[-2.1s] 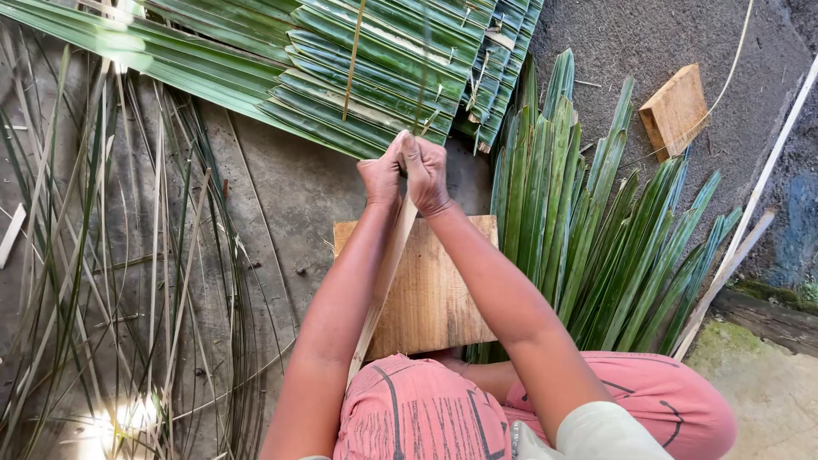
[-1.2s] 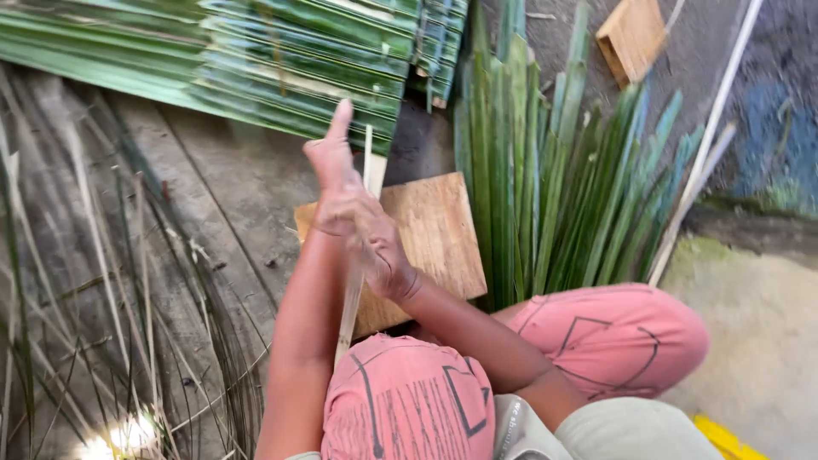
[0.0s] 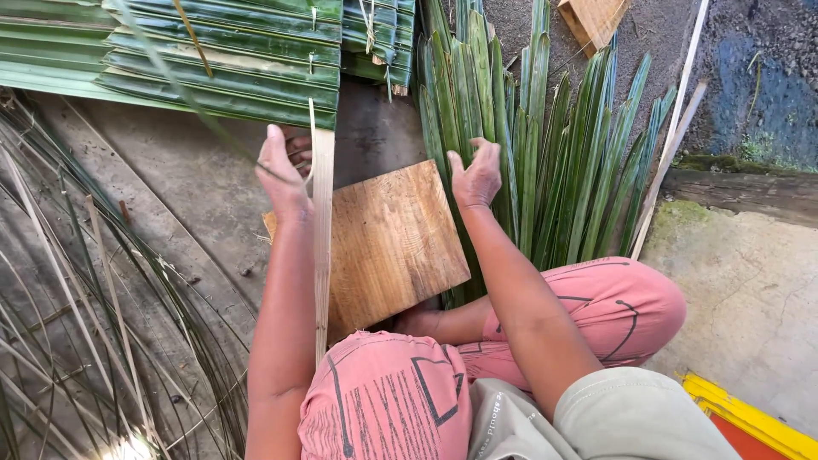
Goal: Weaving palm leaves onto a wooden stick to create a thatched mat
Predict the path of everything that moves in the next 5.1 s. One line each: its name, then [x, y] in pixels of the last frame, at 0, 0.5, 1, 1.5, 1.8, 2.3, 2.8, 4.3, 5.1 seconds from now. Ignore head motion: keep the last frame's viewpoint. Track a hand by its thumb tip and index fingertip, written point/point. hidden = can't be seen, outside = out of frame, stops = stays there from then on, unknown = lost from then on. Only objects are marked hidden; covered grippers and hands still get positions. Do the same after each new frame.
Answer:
long green palm leaf: hidden [490, 138] [564, 108] [349, 186] [316, 175] [322, 162] [327, 166] [332, 161] [324, 163]
left hand: [268, 128]/[292, 134] [264, 151]/[265, 140] [264, 184]/[264, 172] [266, 233]/[257, 202] [224, 163]/[231, 176] [225, 150]/[229, 156] [234, 147]/[239, 157] [289, 142]/[290, 158] [288, 144]/[288, 157]
right hand: [450, 154]/[473, 142] [472, 147]/[490, 135] [529, 98]/[525, 65] [331, 200]/[336, 181] [306, 178]/[317, 161] [322, 162]/[327, 149] [321, 161]/[323, 146] [340, 160]/[334, 155] [317, 161]/[329, 159]

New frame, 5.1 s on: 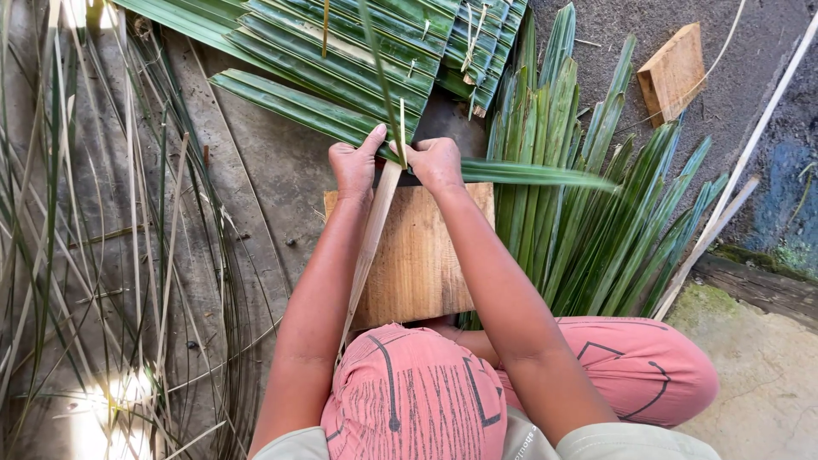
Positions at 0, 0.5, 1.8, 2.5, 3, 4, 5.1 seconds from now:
woven palm leaf mat: [345, 54] [345, 54] [345, 54] [345, 54] [345, 54] [345, 44] [345, 36]
flat wooden stick: [368, 249] [368, 249] [368, 249] [368, 249] [368, 249] [377, 226] [368, 238]
long green palm leaf: [403, 153] [391, 148] [281, 112] [290, 115] [294, 109] [305, 100] [307, 101]
left hand: [378, 127]/[373, 139] [376, 134]/[362, 157] [366, 113]/[357, 128] [368, 112]/[362, 124] [370, 116]/[362, 129] [376, 110]/[364, 113] [372, 98]/[367, 109]
right hand: [397, 149]/[405, 150] [390, 138]/[393, 134] [386, 135]/[394, 132] [398, 124]/[402, 119] [421, 119]/[417, 135] [408, 132]/[397, 150] [407, 127]/[403, 132]

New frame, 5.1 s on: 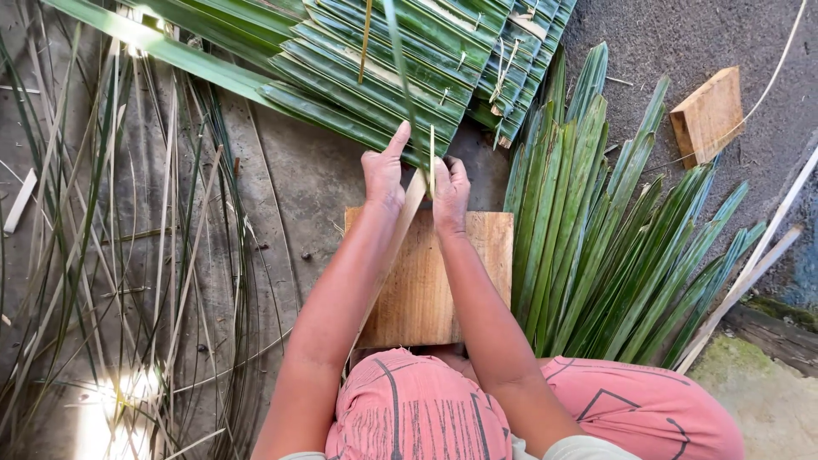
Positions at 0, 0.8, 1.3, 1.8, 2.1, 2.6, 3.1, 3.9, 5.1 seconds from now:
flat wooden stick: [389, 262] [392, 253] [402, 252] [391, 266] stops
long green palm leaf: [345, 125] [346, 111] [351, 105] [358, 106] [358, 106] [358, 106] [358, 106] [358, 106] hidden
long green palm leaf: hidden hidden hidden hidden [556, 209] [558, 210] [555, 200] [573, 199] [423, 187]
left hand: [407, 127]/[400, 136] [422, 128]/[408, 131] [430, 128]/[412, 125] [372, 147]/[354, 134] [376, 149]/[362, 131] [368, 151]/[363, 137] [371, 150]/[367, 136] [402, 180]/[399, 167] [352, 147]/[344, 156]
right hand: [438, 158]/[433, 161] [438, 156]/[433, 164] [565, 185]/[556, 184] [524, 214]/[539, 217] [516, 220]/[533, 224] [554, 216]/[566, 217] [559, 198]/[562, 203] [576, 199]/[565, 199] [433, 200]/[438, 192]

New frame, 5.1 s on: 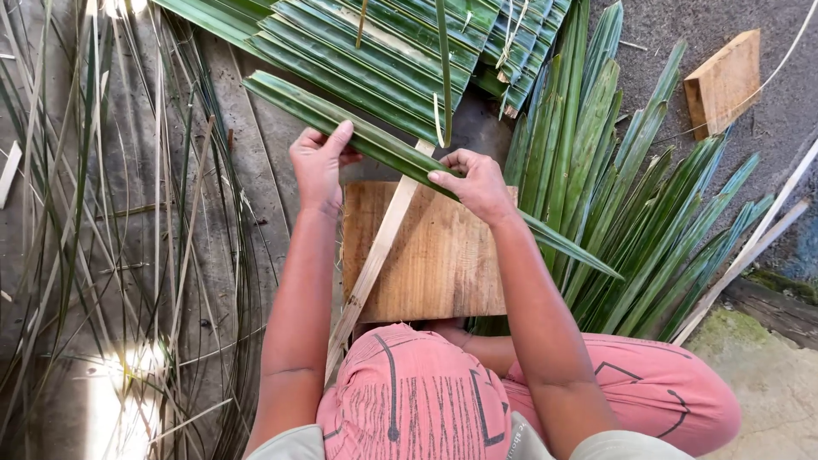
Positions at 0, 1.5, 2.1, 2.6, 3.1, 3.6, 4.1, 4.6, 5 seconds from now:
long green palm leaf: [422, 166] [424, 159] [423, 157] [421, 156] [413, 157] [330, 116] [325, 118] [324, 117] [332, 123]
left hand: [346, 124]/[338, 133] [407, 139]/[397, 150] [410, 140]/[397, 154] [409, 141]/[393, 156] [406, 141]/[390, 155] [280, 121]/[296, 122] [362, 139]/[358, 157] [394, 138]/[388, 152] [394, 139]/[387, 152]
right hand: [432, 181]/[438, 171] [429, 162]/[436, 155] [437, 157]/[447, 145] [431, 176]/[439, 166] [415, 152]/[418, 153] [415, 154]/[416, 154] [413, 152]/[414, 151] [420, 156]/[416, 163] [426, 138]/[445, 130]

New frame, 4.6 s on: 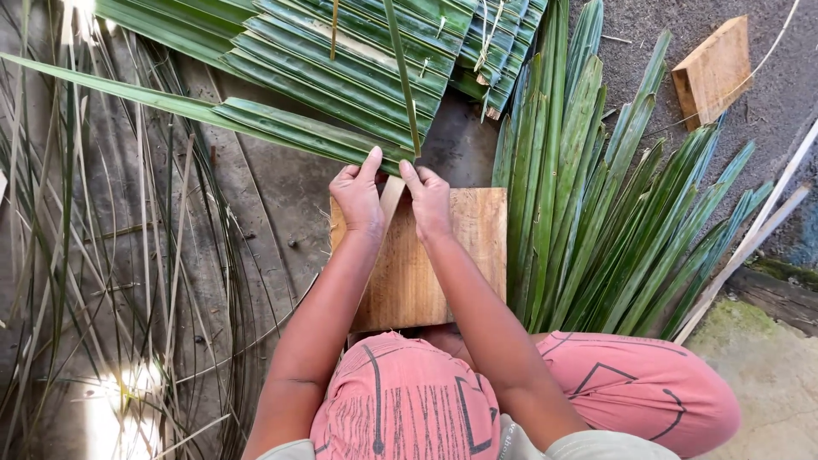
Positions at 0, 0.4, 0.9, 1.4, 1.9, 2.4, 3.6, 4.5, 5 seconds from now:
woven palm leaf mat: [351, 61] [351, 61] [351, 61] [351, 61] [358, 73] [352, 72] [336, 76] [323, 73] [336, 75]
flat wooden stick: [374, 256] [374, 256] [374, 256] [374, 256] [377, 262] [362, 265] [325, 267] [309, 262] [335, 263]
thin green stitching strip: [404, 74] [406, 70] [426, 56] [403, 80] [403, 80] [403, 80] [424, 67] [425, 107] [510, 231]
left hand: [378, 149]/[373, 163] [377, 151]/[372, 164] [380, 148]/[374, 165] [377, 152]/[371, 166] [385, 148]/[377, 158] [383, 143]/[374, 158] [376, 131]/[374, 131] [369, 132]/[367, 132] [386, 130]/[375, 137]
right hand: [403, 165]/[400, 172] [407, 148]/[425, 139] [417, 148]/[411, 143] [410, 177]/[401, 188] [415, 171]/[404, 182] [416, 131]/[415, 139] [435, 84]/[435, 73] [396, 31]/[397, 28] [402, 128]/[403, 128]

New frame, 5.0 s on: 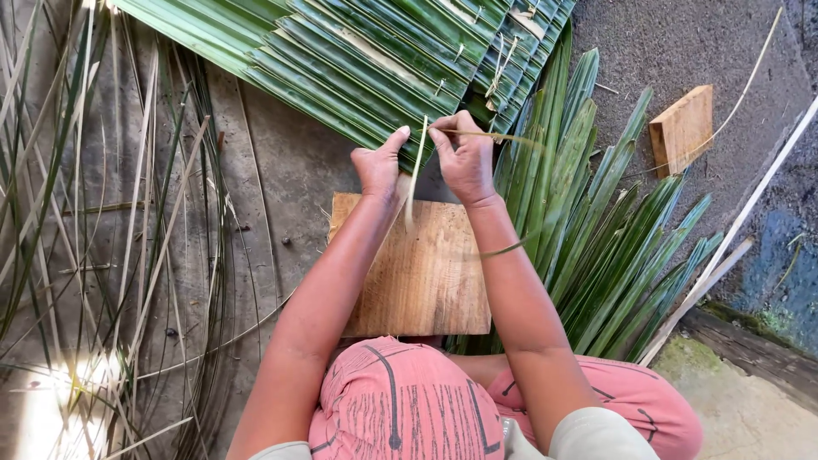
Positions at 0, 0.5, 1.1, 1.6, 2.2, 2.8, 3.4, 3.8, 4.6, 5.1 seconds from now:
woven palm leaf mat: [381, 66] [384, 68] [385, 67] [389, 66] [391, 64] [393, 67] [394, 70] [406, 75] [395, 77] [394, 69]
flat wooden stick: [381, 243] [386, 244] [383, 249] [383, 250] [388, 249] [388, 251] [387, 253] [390, 261] [393, 239] [388, 235]
thin green stitching strip: [524, 240] [465, 268] [413, 251] [425, 183] [326, 205] [362, 198] [362, 203] [404, 220] [434, 195] [430, 212]
long green palm leaf: [330, 115] [333, 115] [333, 114] [336, 109] [338, 110] [342, 114] [345, 116] [353, 118] [341, 123] [339, 118]
left hand: [410, 130]/[396, 135] [413, 129]/[398, 134] [413, 128]/[401, 133] [417, 124]/[402, 127] [428, 117]/[388, 137] [429, 120]/[407, 127] [431, 116]/[407, 132] [437, 123]/[421, 127] [425, 127]/[410, 135] [431, 124]/[413, 131]
right hand: [431, 129]/[433, 129] [430, 128]/[431, 131] [421, 134]/[429, 131] [484, 126]/[475, 129] [422, 149]/[426, 149] [436, 143]/[437, 148] [436, 139]/[436, 143] [434, 141]/[433, 143] [422, 151]/[423, 151] [469, 249]/[482, 252]

